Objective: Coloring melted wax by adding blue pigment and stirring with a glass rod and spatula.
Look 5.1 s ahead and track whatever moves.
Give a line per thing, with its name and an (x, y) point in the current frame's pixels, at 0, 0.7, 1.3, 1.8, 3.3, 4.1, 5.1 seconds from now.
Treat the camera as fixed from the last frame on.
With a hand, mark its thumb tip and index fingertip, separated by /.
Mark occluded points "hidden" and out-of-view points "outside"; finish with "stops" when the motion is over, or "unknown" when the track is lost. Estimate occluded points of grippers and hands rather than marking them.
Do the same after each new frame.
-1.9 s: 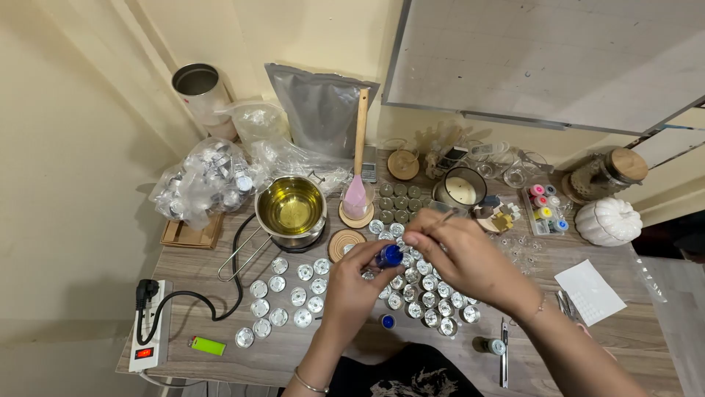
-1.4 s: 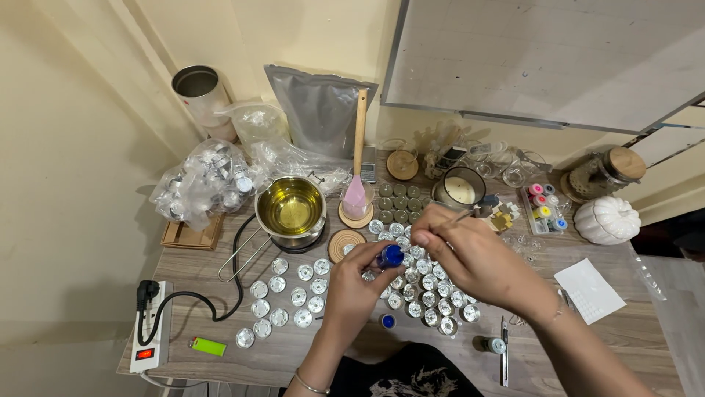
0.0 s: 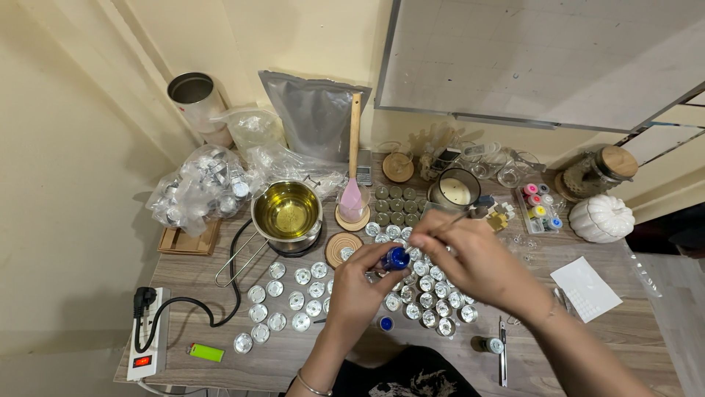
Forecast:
glass stirring rod: (439, 230) (441, 223) (455, 228) (465, 227) (432, 224) (426, 223) (458, 204)
right hand: (417, 242)/(417, 241) (421, 227)/(424, 233) (441, 230)/(442, 231) (448, 229)/(448, 229) (418, 229)/(420, 228) (409, 227)/(417, 232) (443, 206)/(448, 215)

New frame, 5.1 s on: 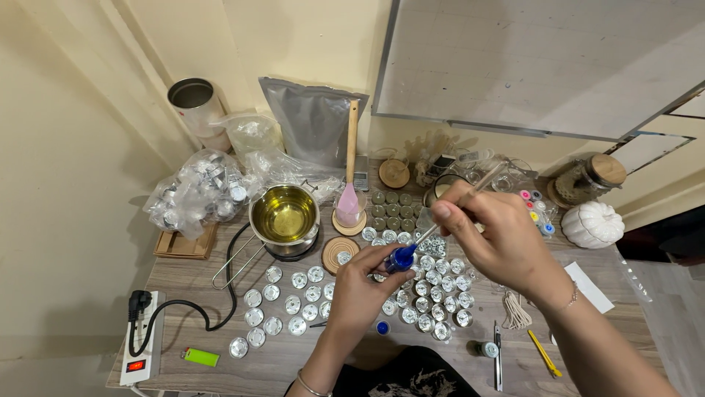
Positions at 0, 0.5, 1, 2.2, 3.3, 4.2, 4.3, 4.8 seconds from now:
small blue pigment jar: (400, 259) (400, 259) (403, 253) (375, 217) (374, 230) (376, 238) stops
glass stirring rod: (454, 206) (479, 200) (447, 205) (439, 156) (435, 182) (435, 186) (442, 184) (437, 190)
left hand: (412, 275)/(406, 247) (415, 275)/(406, 246) (418, 269)/(407, 240) (382, 233)/(367, 207) (388, 243)/(375, 214) (390, 248)/(371, 229) (391, 248)/(372, 229) (396, 247)/(376, 228)
right hand: (440, 209)/(444, 218) (457, 202)/(458, 209) (428, 210)/(434, 215) (428, 158)/(418, 175) (427, 184)/(420, 202) (428, 186)/(419, 204) (438, 181)/(428, 199) (427, 193)/(420, 208)

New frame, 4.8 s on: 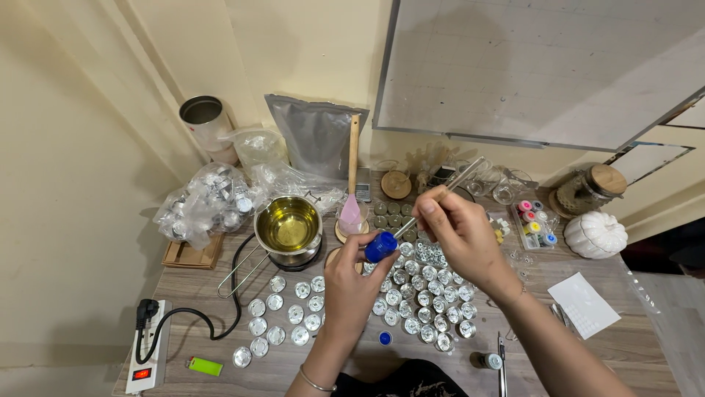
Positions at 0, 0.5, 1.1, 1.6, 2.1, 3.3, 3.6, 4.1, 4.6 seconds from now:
small blue pigment jar: (380, 247) (377, 248) (385, 253) (388, 254) (383, 252) (367, 247) (350, 245) stops
glass stirring rod: (434, 200) (454, 214) (452, 193) (446, 192) (476, 200) (475, 180) (451, 178) (436, 178) (440, 175)
left hand: (396, 255)/(377, 237) (394, 256)/(376, 240) (399, 261)/(382, 240) (402, 264)/(389, 243) (400, 261)/(381, 241) (383, 254)/(366, 235) (366, 251)/(349, 230) stops
right hand: (425, 202)/(418, 217) (449, 216)/(437, 228) (448, 192)/(440, 206) (441, 186)/(435, 204) (468, 200)/(456, 209) (480, 172)/(463, 185) (464, 164)/(448, 178) (449, 162)/(434, 176) (453, 159)/(438, 173)

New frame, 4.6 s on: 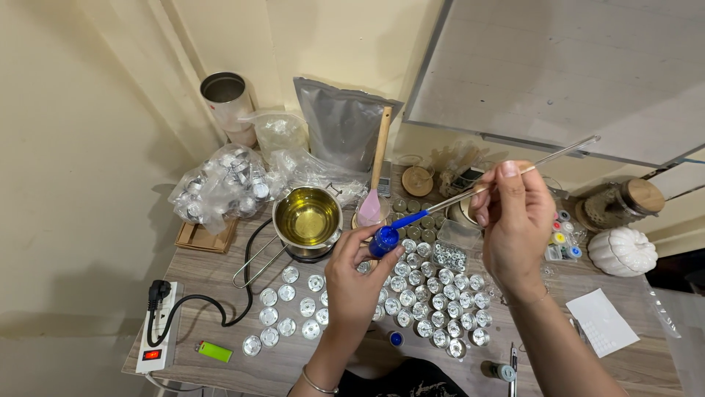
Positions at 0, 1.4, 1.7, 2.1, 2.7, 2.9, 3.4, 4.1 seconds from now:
glass stirring rod: (495, 182) (486, 178) (476, 179) (478, 181) (472, 161) (471, 162) (472, 168) (471, 176)
right hand: (512, 166)/(491, 180) (505, 160)/(486, 175) (496, 160)/(478, 177) (496, 160)/(479, 178) (458, 155)/(456, 168) (462, 152)/(461, 170) (479, 147)/(480, 170) (490, 152)/(472, 174)

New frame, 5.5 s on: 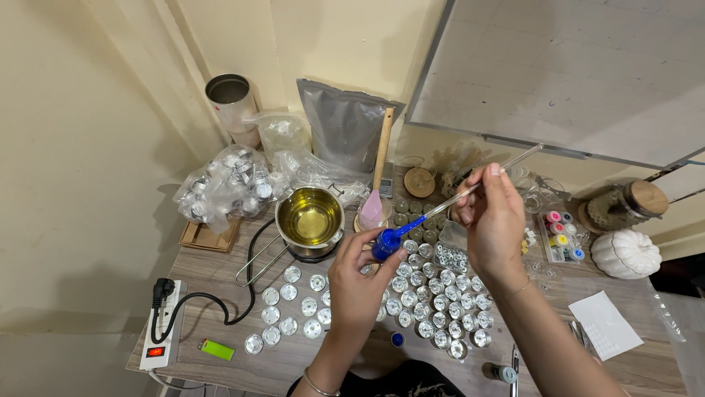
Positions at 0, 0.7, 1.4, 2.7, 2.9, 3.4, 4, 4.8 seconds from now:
small blue pigment jar: (386, 244) (388, 244) (383, 244) (323, 226) (283, 244) (210, 274) (218, 253) (279, 313)
glass stirring rod: (468, 190) (460, 199) (453, 187) (392, 182) (367, 179) (321, 210) (315, 203) (317, 206)
left hand: (402, 252)/(385, 231) (405, 252)/(387, 230) (401, 253)/(383, 234) (349, 234)/(331, 216) (314, 250)/(300, 237) (255, 280)/(235, 266) (262, 262)/(244, 247) (309, 319)/(296, 296)
right hand: (497, 166)/(476, 183) (487, 173)/(468, 188) (472, 161)/(461, 182) (411, 158)/(403, 180) (375, 159)/(373, 175) (313, 203)/(317, 202) stops

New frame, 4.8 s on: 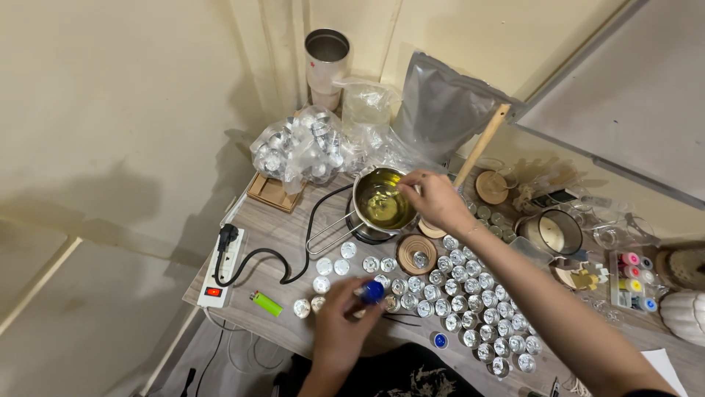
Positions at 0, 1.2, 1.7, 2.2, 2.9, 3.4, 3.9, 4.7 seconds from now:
small blue pigment jar: (371, 293) (402, 343) (412, 348) stops
glass stirring rod: (407, 191) (411, 206) (401, 195) (407, 189) (405, 197) (402, 195) (415, 198) (419, 202)
left hand: (384, 304)/(373, 277) (398, 359)/(399, 328) (339, 283)/(330, 268) (323, 266)/(307, 246) (312, 276)/(294, 260) (315, 278)/(300, 259) (317, 273)/(300, 255) (324, 273)/(307, 254)
right hand: (402, 187)/(402, 184) (410, 204)/(408, 204) (403, 198)/(398, 193) (411, 191)/(407, 186) (405, 199)/(399, 196) (402, 196)/(398, 191) (415, 201)/(411, 198) (418, 205)/(413, 202)

